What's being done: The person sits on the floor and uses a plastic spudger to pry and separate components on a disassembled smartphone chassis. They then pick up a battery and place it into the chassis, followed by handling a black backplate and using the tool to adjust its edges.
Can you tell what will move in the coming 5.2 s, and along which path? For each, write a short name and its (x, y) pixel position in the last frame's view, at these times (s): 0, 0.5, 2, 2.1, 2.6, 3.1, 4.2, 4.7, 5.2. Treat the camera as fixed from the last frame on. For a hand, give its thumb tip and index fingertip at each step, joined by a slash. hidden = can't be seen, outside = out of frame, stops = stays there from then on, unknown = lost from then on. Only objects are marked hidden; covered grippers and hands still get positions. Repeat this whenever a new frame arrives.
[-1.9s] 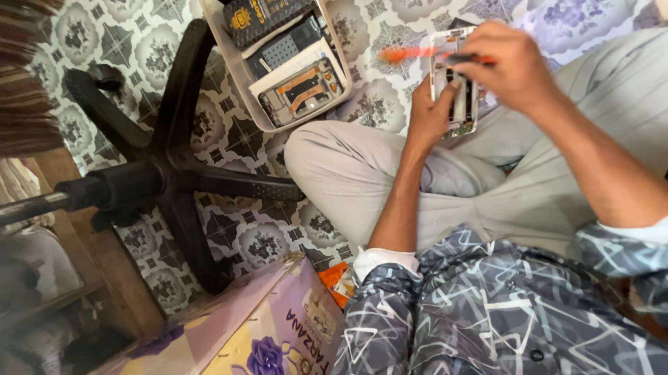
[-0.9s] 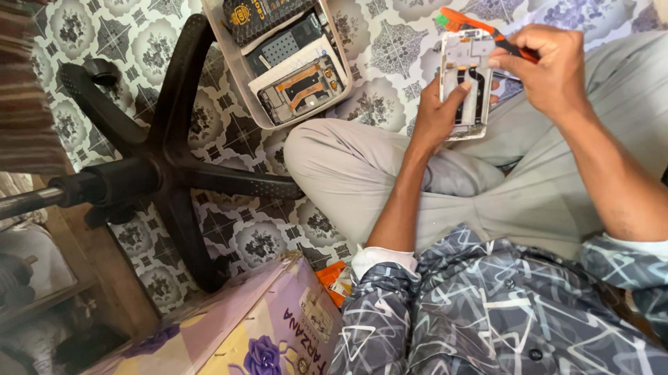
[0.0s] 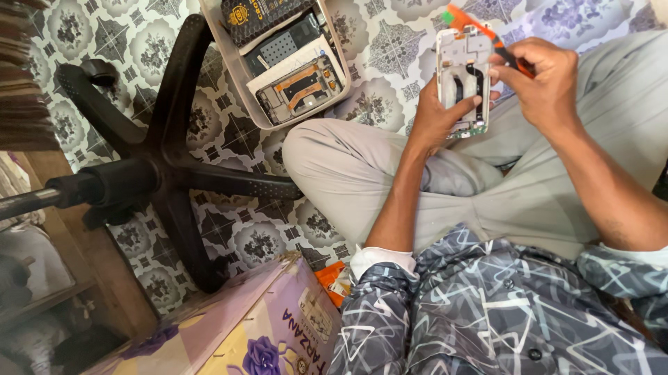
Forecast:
white smartphone chassis: (463, 82) (469, 84) (470, 60) (476, 59) (471, 57) (481, 58) (487, 60) (487, 60) (480, 61)
orange and black toothbrush: (493, 41) (501, 33) (513, 55) (520, 56) (519, 52) (535, 12) (546, 12) (542, 20) (501, 16)
left hand: (480, 98)/(476, 69) (483, 101)/(480, 77) (486, 110)/(473, 65) (488, 116)/(472, 62) (483, 113)/(467, 60) (487, 117)/(468, 59) (488, 118)/(476, 61) (487, 119)/(474, 60) (483, 120)/(466, 61)
right hand: (496, 71)/(501, 68) (494, 65)/(500, 64) (497, 109)/(502, 95) (499, 106)/(505, 92) (498, 102)/(502, 91) (510, 40)/(517, 29) (521, 33)/(524, 25) (513, 33)/(524, 20) (518, 40)/(528, 34)

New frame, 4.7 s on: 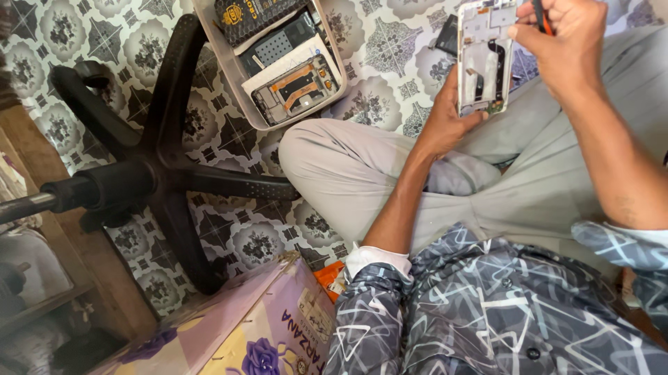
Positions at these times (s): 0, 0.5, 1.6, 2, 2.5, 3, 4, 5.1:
white smartphone chassis: (485, 57) (478, 58) (477, 58) (485, 56) (480, 64) (477, 70) (469, 77) (461, 76)
orange and black toothbrush: (541, 16) (501, 12) (526, 23) (517, 18) (477, 23) (451, 51) (447, 52) (453, 38)
left hand: (486, 117)/(473, 57) (482, 118)/(464, 58) (483, 114)/(465, 56) (486, 118)/(475, 59) (477, 84)/(474, 58) (474, 88)/(471, 63) (470, 89)/(465, 61) (456, 79)/(459, 66)
right hand: (511, 29)/(523, 16) (517, 36)/(526, 31) (487, 65)/(524, 36) (488, 47)/(517, 26) (485, 58)/(501, 48) (487, 57)/(494, 52) (476, 61)/(483, 53) (472, 56)/(475, 43)

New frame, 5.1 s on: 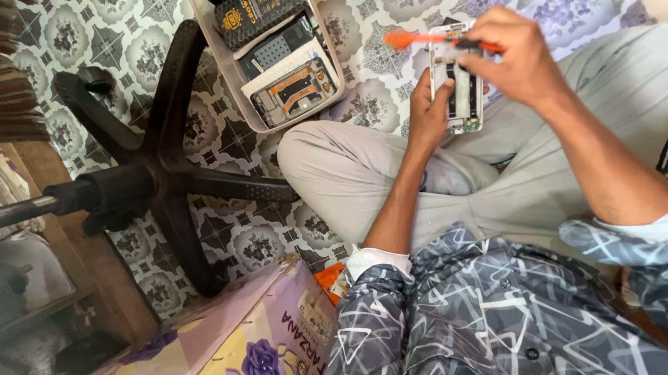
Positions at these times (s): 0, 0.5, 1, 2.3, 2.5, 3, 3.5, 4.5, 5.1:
white smartphone chassis: (456, 78) (401, 65) (394, 63) (409, 68) (413, 70) (419, 63) (423, 60) (427, 63) (423, 69)
orange and black toothbrush: (447, 41) (516, 19) (495, 36) (500, 25) stops
black phone battery: (450, 23) (450, 23) (450, 23) (449, 11) (430, 51) (365, 111) (394, 103) (417, 92) (423, 92)
left hand: (451, 81)/(454, 69) (396, 73)/(394, 57) (391, 72)/(388, 52) (405, 73)/(399, 52) (409, 70)/(399, 46) (417, 78)/(408, 54) (411, 79)/(401, 58) (407, 77)/(405, 55) (401, 74)/(416, 52)
right hand: (466, 58)/(469, 45) (522, 40)/(532, 39) (484, 51)/(493, 36) (495, 27)/(467, 23) (476, 59)/(458, 37) (425, 102)/(436, 40) (424, 99)/(445, 42) (452, 104)/(450, 59) (447, 105)/(453, 73)

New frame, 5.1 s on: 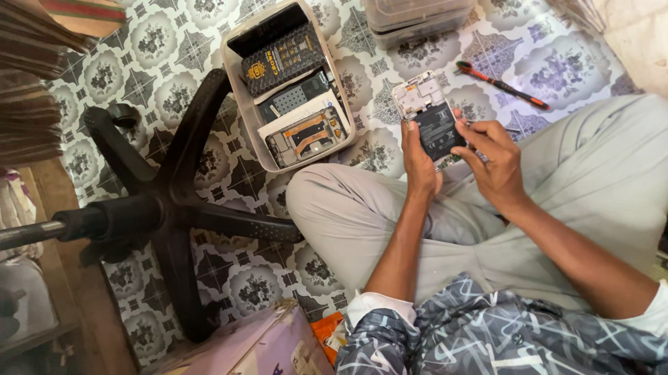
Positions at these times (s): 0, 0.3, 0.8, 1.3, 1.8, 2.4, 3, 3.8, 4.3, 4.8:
white smartphone chassis: (431, 119) (432, 122) (432, 119) (436, 121) (446, 120) (451, 123) (450, 125) (458, 130) (462, 132) (465, 135)
black phone battery: (438, 130) (441, 133) (445, 136) (488, 122) (458, 138) (456, 133) (457, 135) (462, 139) (464, 141) (467, 144)
left hand: (410, 123)/(424, 104) (409, 122)/(424, 105) (404, 126)/(443, 112) (430, 127)/(424, 105) (434, 125)/(438, 107) (432, 123)/(444, 109) (448, 128)/(440, 106) (464, 133)/(454, 112) (470, 140)/(460, 116) (472, 142)/(461, 122)
right hand: (453, 152)/(459, 124) (446, 163)/(460, 123) (466, 142)/(468, 134) (507, 134)/(508, 130) (479, 144)/(480, 140) (471, 141)/(481, 141) (470, 138)/(470, 129) (479, 164)/(481, 109) (484, 163)/(480, 114) (479, 141)/(471, 129)

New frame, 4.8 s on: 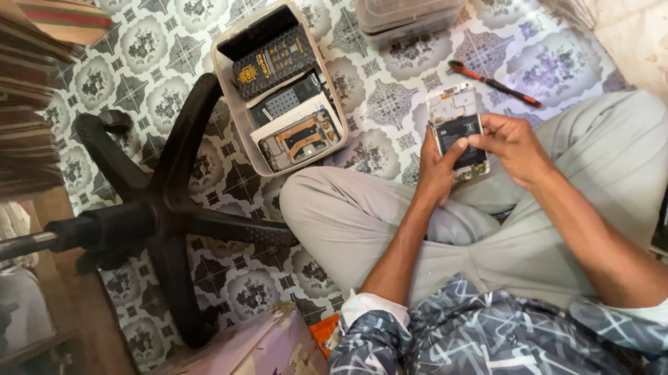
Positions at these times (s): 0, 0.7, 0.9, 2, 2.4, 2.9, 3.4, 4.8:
white smartphone chassis: (458, 132) (466, 131) (468, 129) (470, 128) (466, 129) (465, 127) (466, 127) (445, 122)
black phone battery: (460, 142) (469, 140) (470, 136) (471, 137) (467, 137) (468, 137) (468, 137) (450, 132)
left hand: (465, 139)/(454, 120) (476, 153)/(461, 117) (474, 154)/(461, 116) (479, 153)/(465, 118) (476, 150)/(461, 116) (476, 150)/(460, 113) (477, 149)/(460, 113) (442, 127)/(438, 110)
right hand: (472, 138)/(464, 126) (471, 128)/(466, 113) (459, 131)/(477, 95) (473, 116)/(474, 108) (478, 130)/(466, 115) (480, 113)/(474, 100) (464, 115)/(473, 88) (466, 148)/(461, 117)

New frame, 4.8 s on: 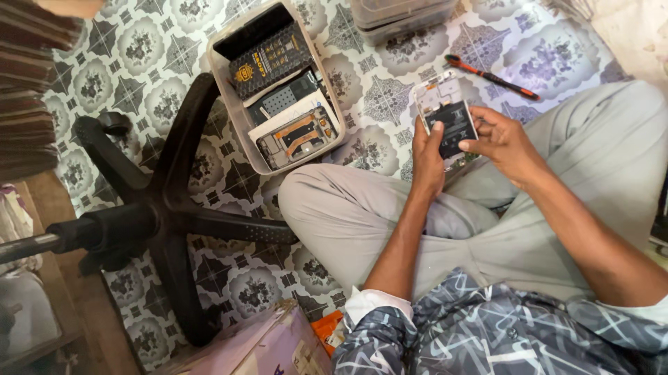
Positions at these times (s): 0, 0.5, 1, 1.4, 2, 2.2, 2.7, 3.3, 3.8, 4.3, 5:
white smartphone chassis: (446, 120) (466, 123) (470, 121) (455, 114) (580, 117) outside hidden hidden hidden hidden hidden
black phone battery: (451, 129) (468, 133) (472, 130) (459, 123) (582, 132) outside hidden hidden hidden hidden hidden
black phone backplate: (282, 97) (282, 97) (282, 97) (282, 97) (282, 97) (282, 97) (282, 97) (282, 97) (307, 85) (314, 84) (305, 71)
left hand: (442, 125)/(439, 107) (467, 137)/(456, 110) (473, 145)/(458, 112) (458, 134)/(444, 107) (463, 135)/(457, 109) (451, 130)/(446, 107) (431, 126)/(423, 108) (401, 119)/(395, 104) (293, 88)/(304, 67) (298, 80)/(312, 59) (307, 91)/(297, 77)
right hand: (467, 145)/(461, 115) (477, 116)/(473, 112) (477, 116)/(471, 111) (477, 140)/(468, 130) (601, 159)/(596, 146) outside (643, 92)/(656, 81) (559, 123)/(572, 108) (511, 120)/(520, 105) (511, 118)/(519, 108) (505, 122)/(509, 114)

